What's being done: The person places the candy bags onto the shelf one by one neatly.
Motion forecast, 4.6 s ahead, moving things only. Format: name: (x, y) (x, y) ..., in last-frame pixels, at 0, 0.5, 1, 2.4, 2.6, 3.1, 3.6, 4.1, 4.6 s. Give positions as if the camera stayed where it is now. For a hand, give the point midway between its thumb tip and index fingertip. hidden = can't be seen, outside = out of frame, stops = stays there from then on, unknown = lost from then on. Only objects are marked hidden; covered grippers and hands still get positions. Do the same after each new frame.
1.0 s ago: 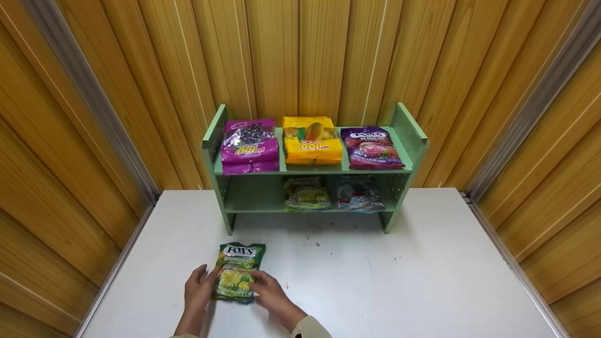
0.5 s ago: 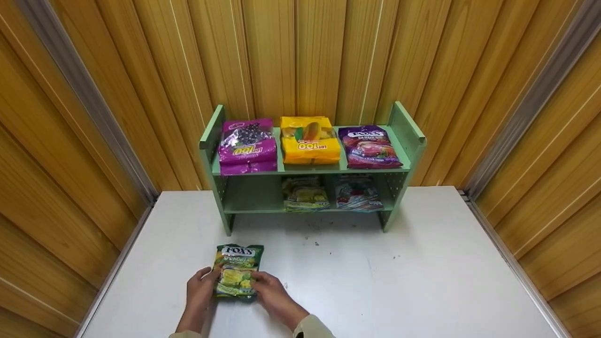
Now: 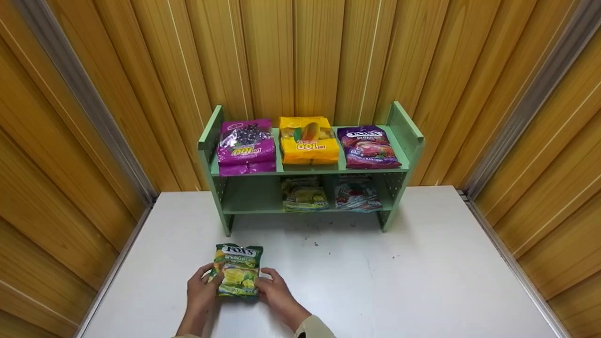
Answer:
green Fox's candy bag: (238, 269) (240, 262) (246, 252) (252, 228) (255, 224) (257, 215) stops
left hand: (223, 270) (225, 263) (232, 256) (243, 240) (244, 236) (245, 226) (243, 225) (242, 233) (245, 234)
right hand: (262, 277) (259, 275) (262, 258) (277, 236) (281, 234) (287, 235) (285, 233) (286, 232) (276, 235)

